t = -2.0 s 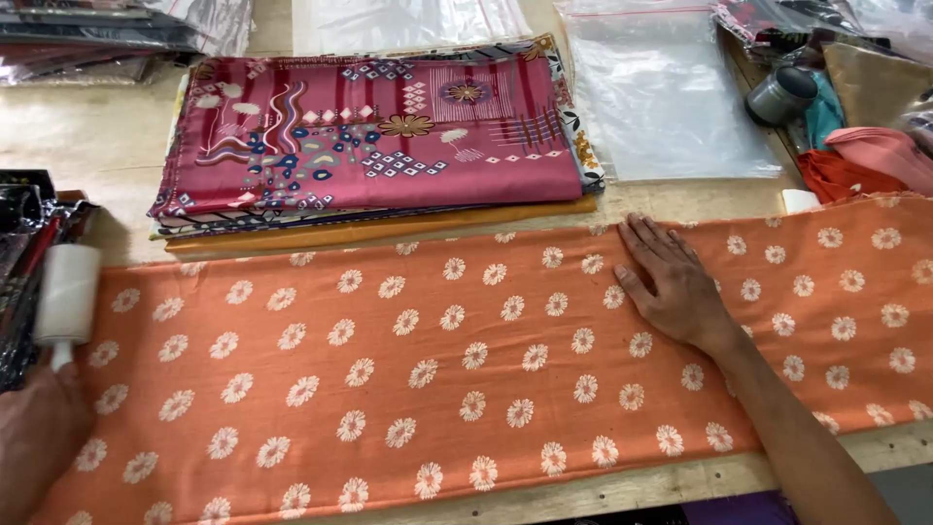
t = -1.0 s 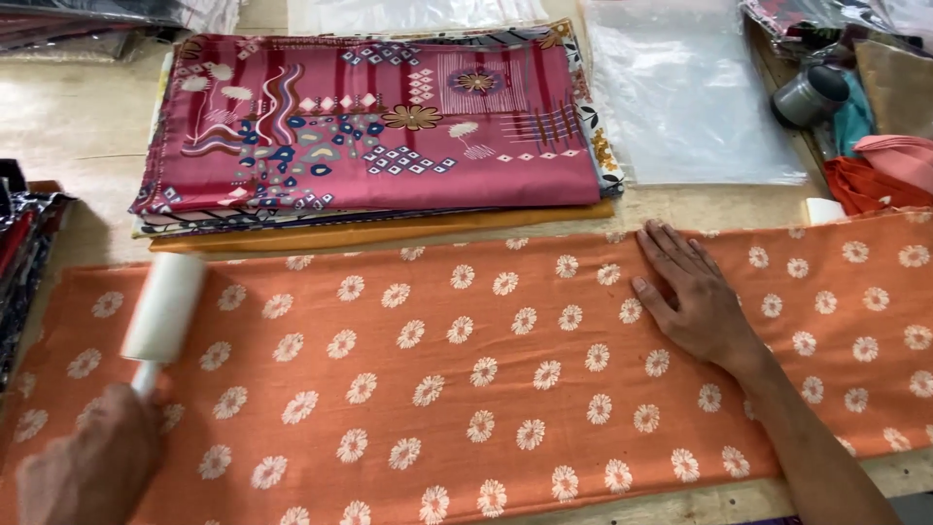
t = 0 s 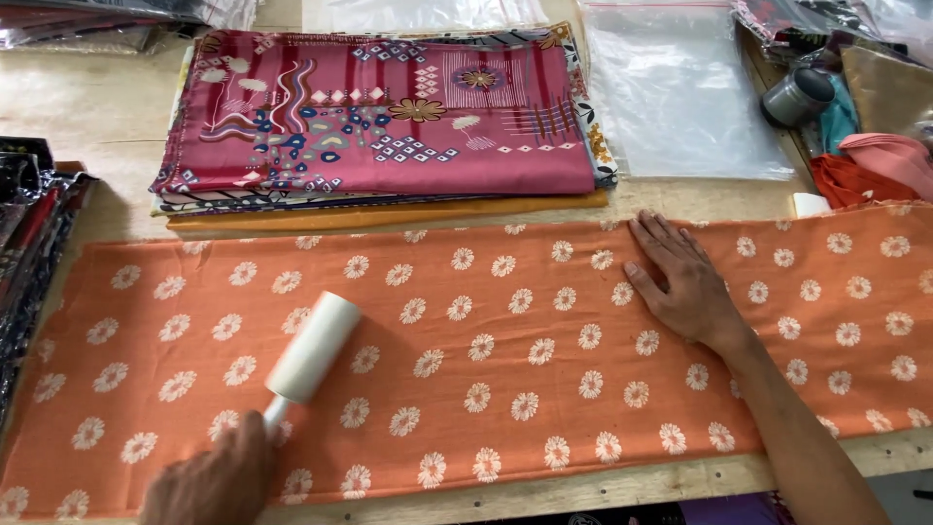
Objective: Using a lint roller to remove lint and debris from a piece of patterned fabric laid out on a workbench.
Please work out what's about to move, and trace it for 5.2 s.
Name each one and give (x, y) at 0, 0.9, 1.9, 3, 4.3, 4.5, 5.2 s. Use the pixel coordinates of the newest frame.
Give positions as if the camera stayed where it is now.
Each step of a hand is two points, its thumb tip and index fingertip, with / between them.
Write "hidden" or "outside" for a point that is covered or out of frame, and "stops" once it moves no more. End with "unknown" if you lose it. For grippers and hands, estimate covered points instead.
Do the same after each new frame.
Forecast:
white lint roller: (312, 350) (263, 381) (259, 422) (308, 315) (326, 282) (173, 251) (320, 319)
left hand: (292, 437)/(247, 452) (243, 466)/(202, 494) (247, 506)/(221, 523) (302, 396)/(272, 423) (306, 365)/(275, 375) (174, 325)/(149, 361) (303, 410)/(274, 429)

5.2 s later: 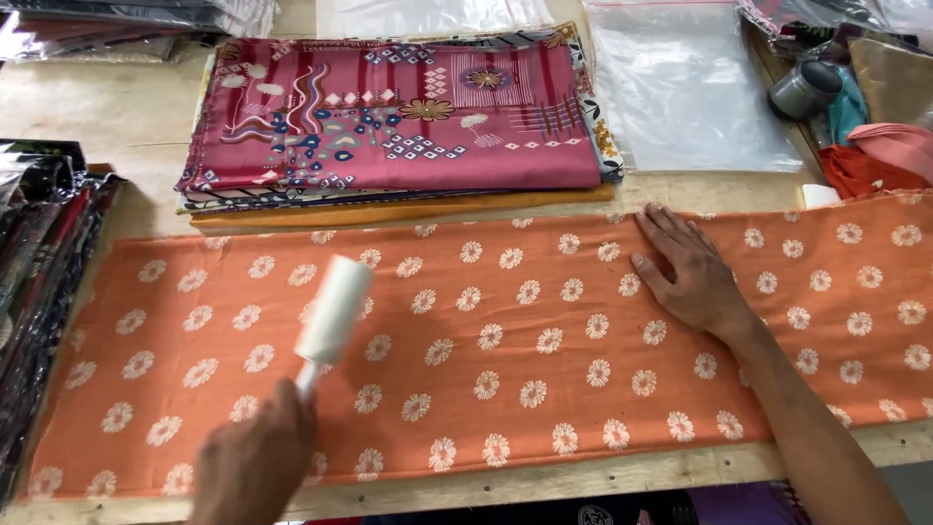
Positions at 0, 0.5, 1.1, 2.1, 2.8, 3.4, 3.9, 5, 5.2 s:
white lint roller: (332, 312) (152, 274) (337, 280) (212, 255) (134, 262) (301, 309) (104, 294) (113, 280) (151, 294)
left hand: (316, 400)/(288, 418) (150, 346)/(126, 383) (308, 372)/(285, 382) (204, 342)/(185, 368) (138, 325)/(119, 360) (288, 381)/(254, 410) (111, 354)/(97, 392) (116, 345)/(106, 383) (159, 374)/(144, 415)
right hand: (636, 258)/(638, 212) (637, 258)/(639, 210) (708, 220)/(725, 179) (665, 238)/(683, 197) (664, 239)/(682, 199) (663, 239)/(680, 198) (661, 238)/(678, 200) (662, 238)/(677, 198) (659, 232)/(690, 186)

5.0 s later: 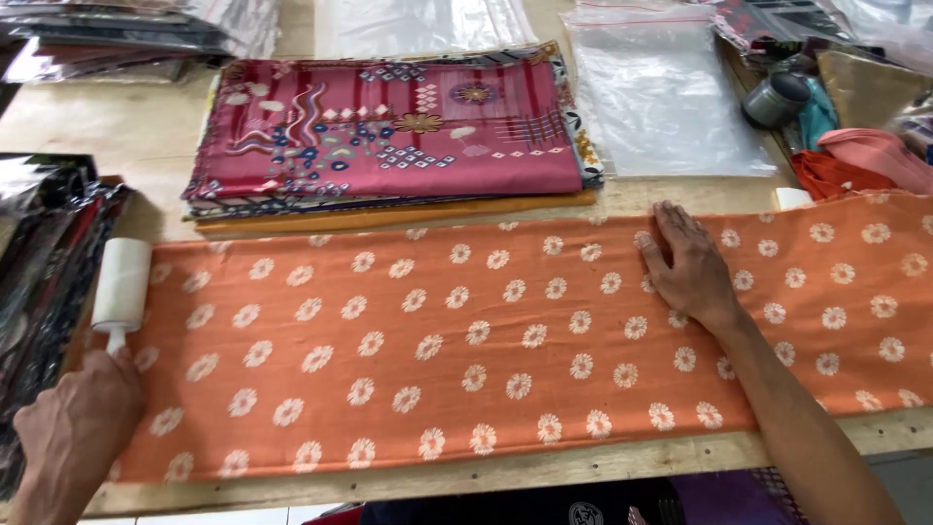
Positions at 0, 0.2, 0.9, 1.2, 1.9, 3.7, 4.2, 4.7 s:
white lint roller: (121, 287) (156, 299) (360, 343) (199, 307) (321, 362) (79, 414) (267, 398) (45, 414)
left hand: (122, 348)/(111, 386) (162, 374)/(147, 416) (339, 418)/(311, 440) (197, 377)/(177, 417) (305, 441)/(272, 467) (122, 480)/outside (256, 466)/(235, 495) (61, 489)/(55, 494)
right hand: (642, 240)/(657, 203) (637, 233)/(665, 190) (591, 263)/(575, 220) (649, 217)/(675, 191) (650, 220)/(676, 194) (650, 224)/(675, 197) (655, 228)/(678, 199) (647, 228)/(673, 196)

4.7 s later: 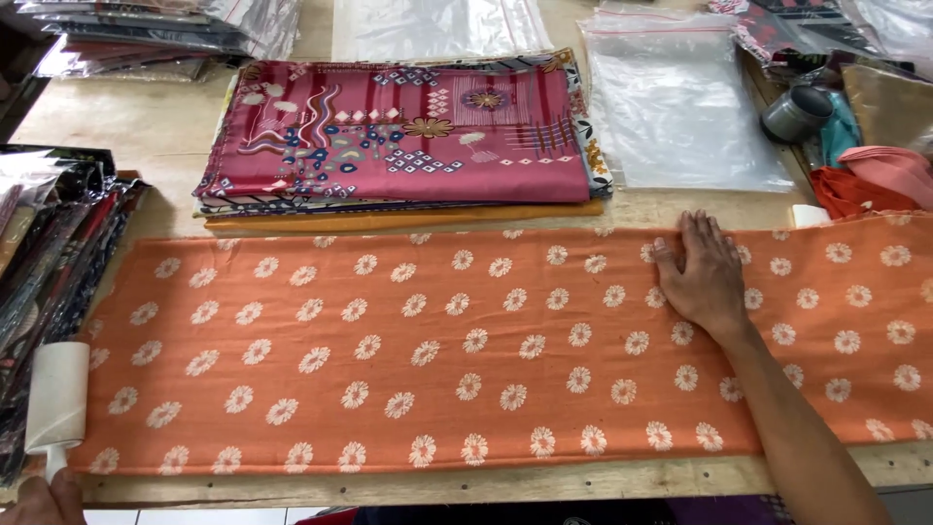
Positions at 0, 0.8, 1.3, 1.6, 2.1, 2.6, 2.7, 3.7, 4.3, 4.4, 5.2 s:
white lint roller: (57, 400) (245, 308) (101, 298) (322, 300) (208, 274) (131, 250) (170, 245) (158, 249) (279, 278) (238, 269) (342, 320)
left hand: (69, 473)/(63, 478) (240, 381)/(213, 381) (99, 377)/(95, 377) (297, 386)/(269, 406) (203, 347)/(176, 372) (139, 311)/(120, 357) (173, 325)/(158, 353) (170, 321)/(153, 360) (270, 339)/(243, 374) (235, 329)/(208, 363) (310, 393)/(279, 408)

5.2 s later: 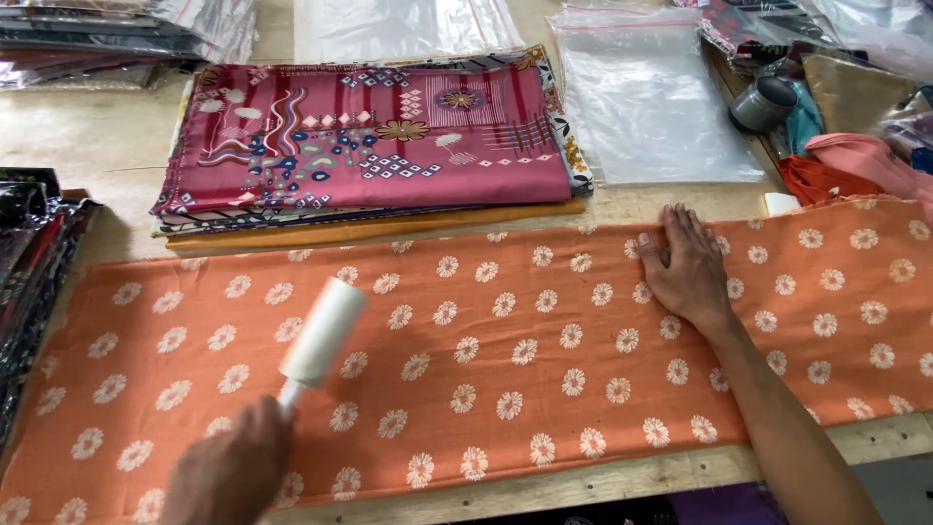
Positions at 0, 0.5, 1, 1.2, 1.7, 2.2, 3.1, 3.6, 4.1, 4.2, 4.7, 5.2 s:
white lint roller: (321, 335) (103, 295) (272, 309) (287, 322) (54, 303) (366, 326) (67, 291) (356, 323) (48, 302) (55, 302) (347, 351) (85, 293)
left hand: (291, 416)/(259, 435) (108, 361)/(79, 395) (252, 399)/(229, 424) (263, 410)/(251, 398) (48, 379)/(54, 370) (336, 408)/(317, 426) (77, 350)/(57, 382) (332, 407)/(301, 409) (58, 375)/(50, 382) (60, 368)/(44, 384) (312, 430)/(286, 434) (89, 360)/(62, 385)

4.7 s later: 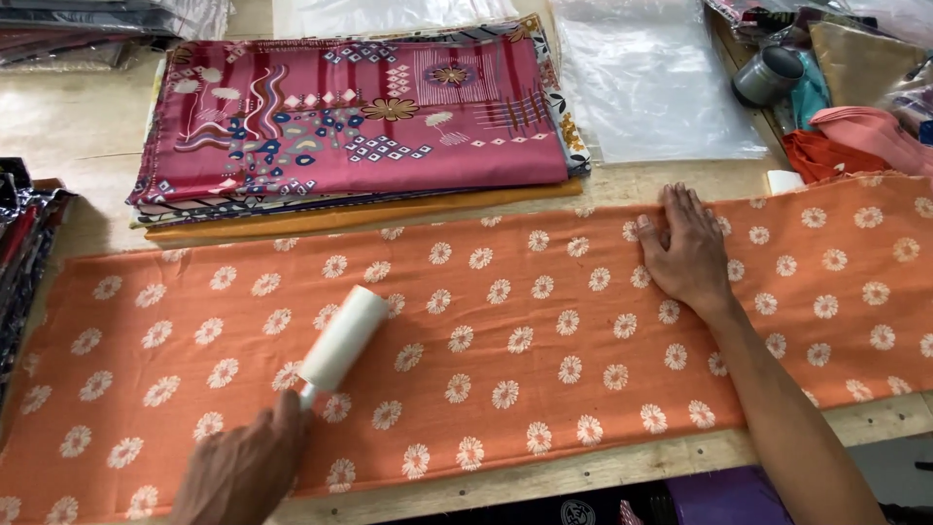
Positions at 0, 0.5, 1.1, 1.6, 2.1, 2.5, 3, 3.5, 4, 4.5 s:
white lint roller: (341, 341) (65, 287) (283, 322) (56, 274) (193, 280) (114, 292) (190, 280) (230, 282) (66, 279) (318, 306)
left hand: (307, 422)/(281, 426) (74, 356)/(49, 381) (243, 408)/(219, 413) (58, 351)/(36, 369) (184, 371)/(165, 395) (111, 375)/(102, 390) (187, 370)/(177, 392) (227, 350)/(197, 380) (76, 337)/(61, 374) (284, 385)/(261, 395)
right hand: (640, 219)/(666, 185) (641, 219)/(667, 184) (741, 181)/(787, 149) (728, 181)/(752, 168) (811, 173)/(788, 150) (728, 187)/(696, 174) (692, 213)/(701, 245) (686, 217)/(698, 244) stops

